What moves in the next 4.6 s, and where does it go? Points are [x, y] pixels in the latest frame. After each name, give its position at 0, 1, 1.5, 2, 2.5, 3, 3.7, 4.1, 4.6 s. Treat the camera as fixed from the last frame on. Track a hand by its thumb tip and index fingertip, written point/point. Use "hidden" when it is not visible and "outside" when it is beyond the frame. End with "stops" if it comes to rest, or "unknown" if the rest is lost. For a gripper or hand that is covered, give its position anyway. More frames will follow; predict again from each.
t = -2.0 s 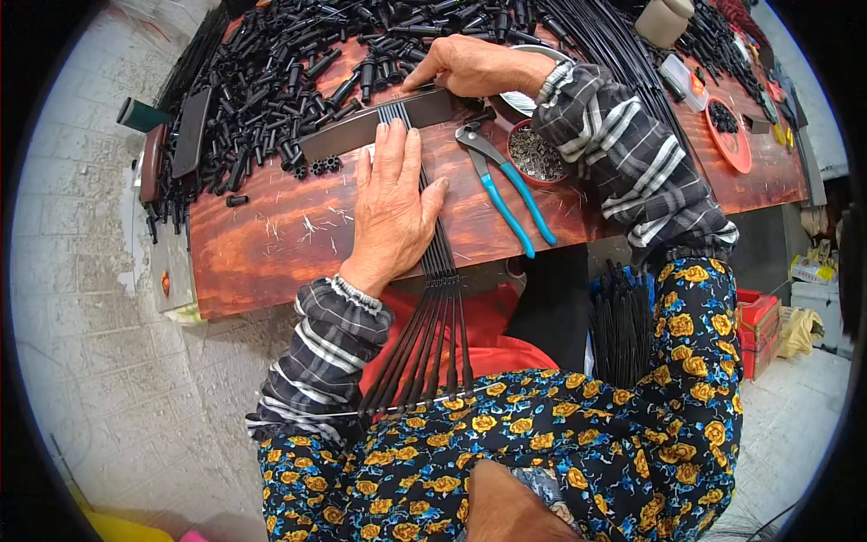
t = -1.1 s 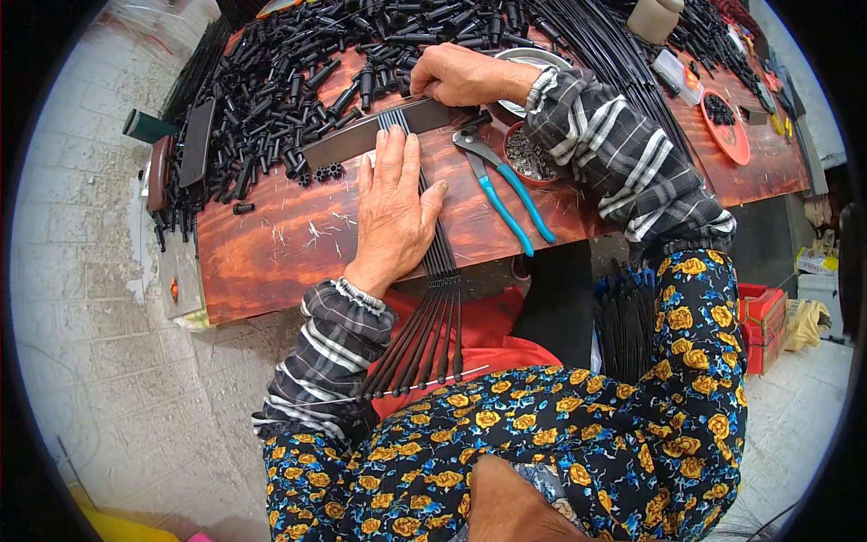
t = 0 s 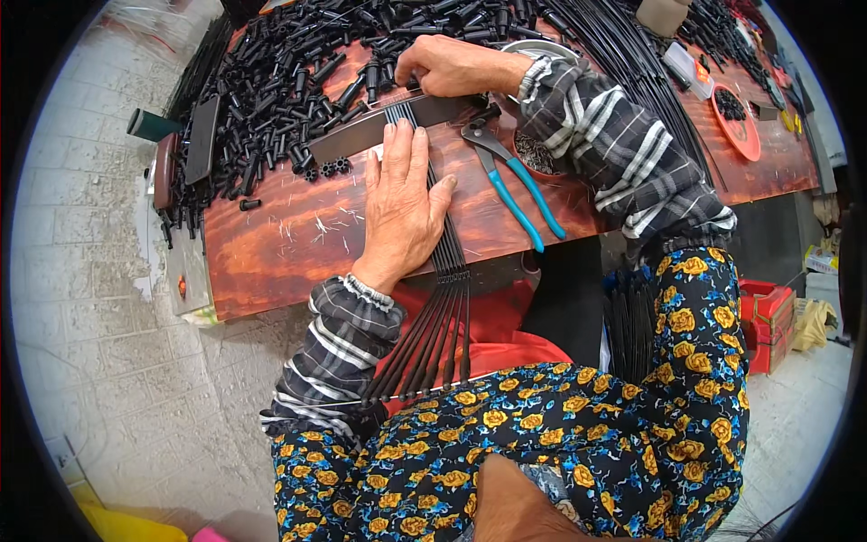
bundle of black umbrella ribs: hidden [385, 165] [483, 377] [364, 272] [386, 251] [381, 234] [510, 203] [499, 292] [513, 317]
right hand: [427, 81]/[402, 79] [395, 280]/[399, 224] unknown

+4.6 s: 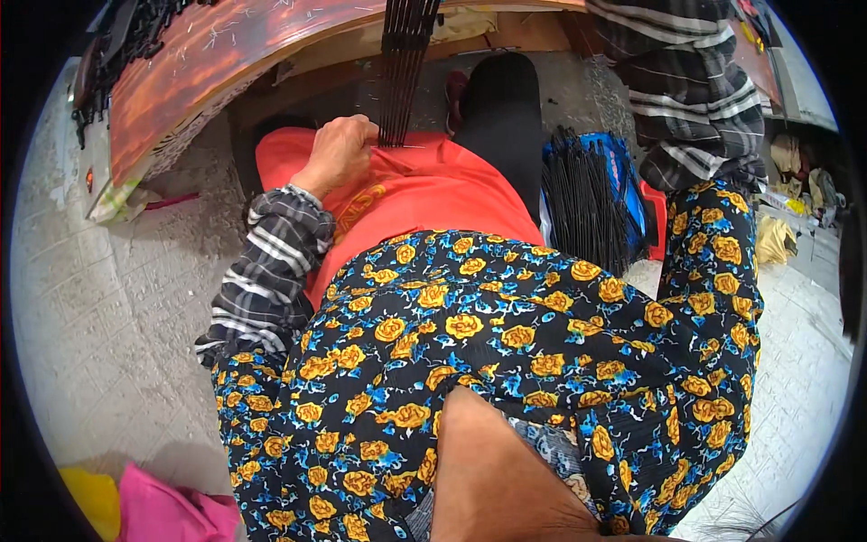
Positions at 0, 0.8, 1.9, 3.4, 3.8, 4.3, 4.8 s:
bundle of black umbrella ribs: [410, 20] [356, 57] [391, 184] [379, 170] [383, 163] [376, 155] [376, 170]
long black plastic umbrella runner: hidden hidden hidden hidden hidden [135, 35] [133, 70]
left hand: [365, 144]/[372, 143] [283, 101]/[298, 90] [287, 48]/[311, 44] [314, 51]/[327, 48] [162, 50]/[159, 42] [135, 42]/[137, 30] [156, 55]/[152, 55]
right hand: outside [341, 80]/[349, 81] [306, 89]/[315, 118] [322, 79]/[319, 102] [327, 76]/[328, 106] [330, 65]/[330, 97] [314, 75]/[315, 105]

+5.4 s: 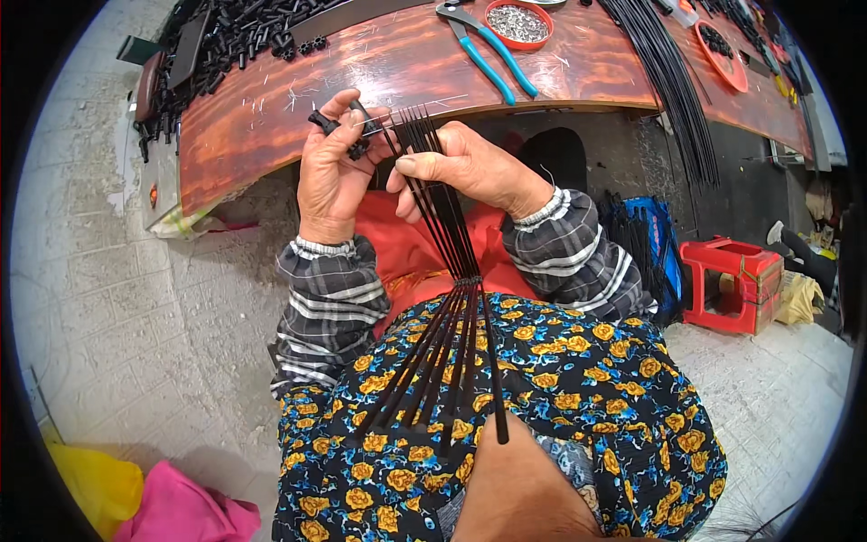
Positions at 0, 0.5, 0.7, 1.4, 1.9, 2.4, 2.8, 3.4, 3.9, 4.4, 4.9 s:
short black plastic umbrella notch: [363, 117] [372, 114] [373, 113] [374, 109] [371, 107] [373, 108] [372, 108] [384, 103] [387, 104] [375, 101] [374, 100]
long black plastic umbrella runner: [333, 130] [333, 131] [334, 130] [334, 125] [333, 123] [334, 124] [331, 126] [343, 122] [340, 147] stops
left hand: [351, 117]/[350, 97] [356, 112]/[360, 88] [359, 117]/[361, 88] [358, 109]/[365, 84] [355, 110]/[358, 82] [356, 113]/[360, 84] [356, 114]/[358, 84] [370, 114]/[371, 80] [372, 119]/[375, 91] [375, 106]/[373, 97] [373, 107]/[365, 96]
right hand: [403, 163]/[398, 187] [405, 166]/[399, 188] [406, 167]/[399, 189] [408, 165]/[402, 187] [406, 163]/[402, 186] [408, 162]/[401, 184] [408, 160]/[402, 183] [409, 155]/[403, 178] [406, 152]/[399, 171] [398, 144]/[398, 148] [401, 137]/[406, 145]

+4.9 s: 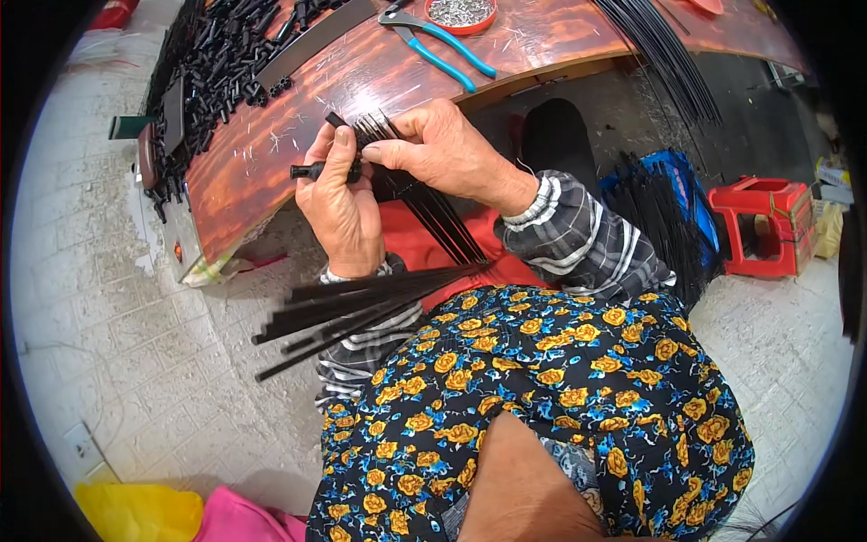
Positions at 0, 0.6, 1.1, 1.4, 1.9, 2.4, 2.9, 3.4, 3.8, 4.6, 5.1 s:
short black plastic umbrella notch: [340, 126] [347, 134] [344, 142] [341, 142] [337, 144] [337, 149] [337, 146] [349, 139] [359, 131] [361, 126] [365, 138]
long black plastic umbrella runner: [318, 172] [322, 181] [323, 186] [322, 188] [314, 191] [314, 192] [316, 191] [331, 191] [338, 187] [315, 98] [342, 94]
left hand: [340, 134]/[333, 124] [334, 146]/[330, 131] [331, 153]/[332, 137] [330, 154]/[334, 145] [321, 160]/[322, 132] [322, 164]/[316, 127] [320, 165]/[316, 134] [345, 163]/[333, 126] [355, 163]/[342, 127] [307, 91]/[320, 70] [336, 97]/[346, 84]
right hand: [373, 154]/[383, 159] [376, 163]/[377, 171] [380, 167]/[397, 183] [374, 165]/[392, 182] [373, 167]/[394, 184] [374, 166]/[393, 186] [375, 155]/[383, 170] [378, 164]/[355, 139] [386, 157]/[367, 145] stops

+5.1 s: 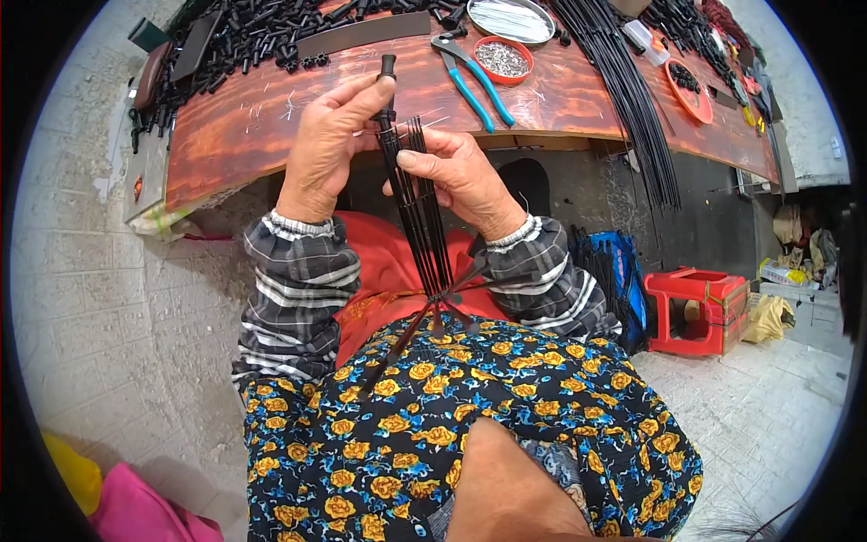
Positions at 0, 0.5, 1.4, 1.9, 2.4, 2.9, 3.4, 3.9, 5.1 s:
long black plastic umbrella runner: [386, 88] [371, 92] [382, 98] [381, 98] [386, 101] [388, 101] [388, 100] [386, 102] [373, 102]
left hand: [383, 87]/[391, 81] [369, 93]/[379, 80] [376, 109]/[393, 72] [377, 120]/[378, 50] [393, 143]/[407, 76] [393, 139]/[407, 74] [393, 131]/[413, 75] [388, 138]/[407, 75] [377, 135]/[395, 69]

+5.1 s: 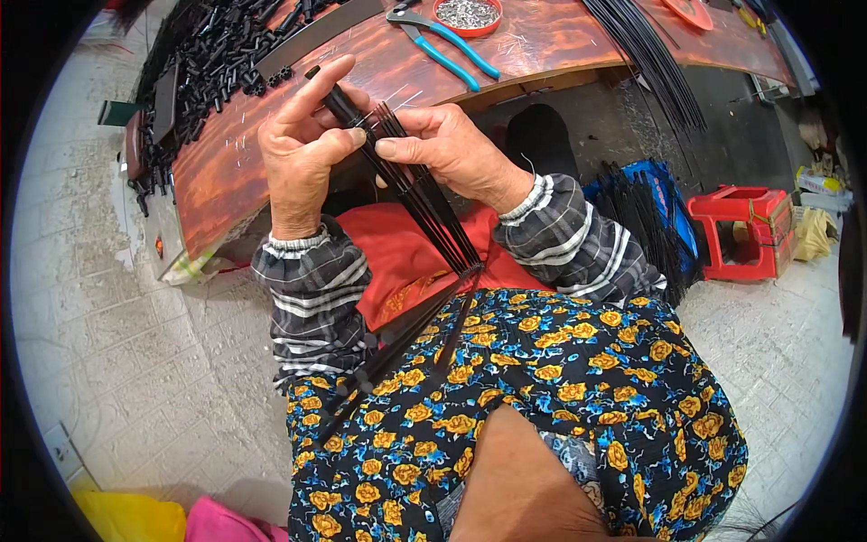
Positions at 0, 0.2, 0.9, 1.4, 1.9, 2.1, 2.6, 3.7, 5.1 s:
long black plastic umbrella runner: [339, 103] [336, 101] [344, 98] [337, 101] [338, 105] [333, 110] [354, 100] [363, 89] [359, 95]
left hand: [354, 133]/[348, 63] [355, 132]/[350, 58] [366, 133]/[354, 58] [365, 133]/[350, 62] [363, 137]/[353, 63] [359, 143]/[346, 69] [376, 137]/[352, 52] [370, 134]/[381, 47] [387, 134]/[373, 55]
right hand: [382, 146]/[366, 143] [382, 147]/[362, 137] [391, 143]/[370, 137] [388, 145]/[367, 138] [387, 151]/[366, 141] [386, 157]/[364, 147] [396, 151]/[373, 141] [406, 138]/[383, 129] [406, 146]/[381, 135]

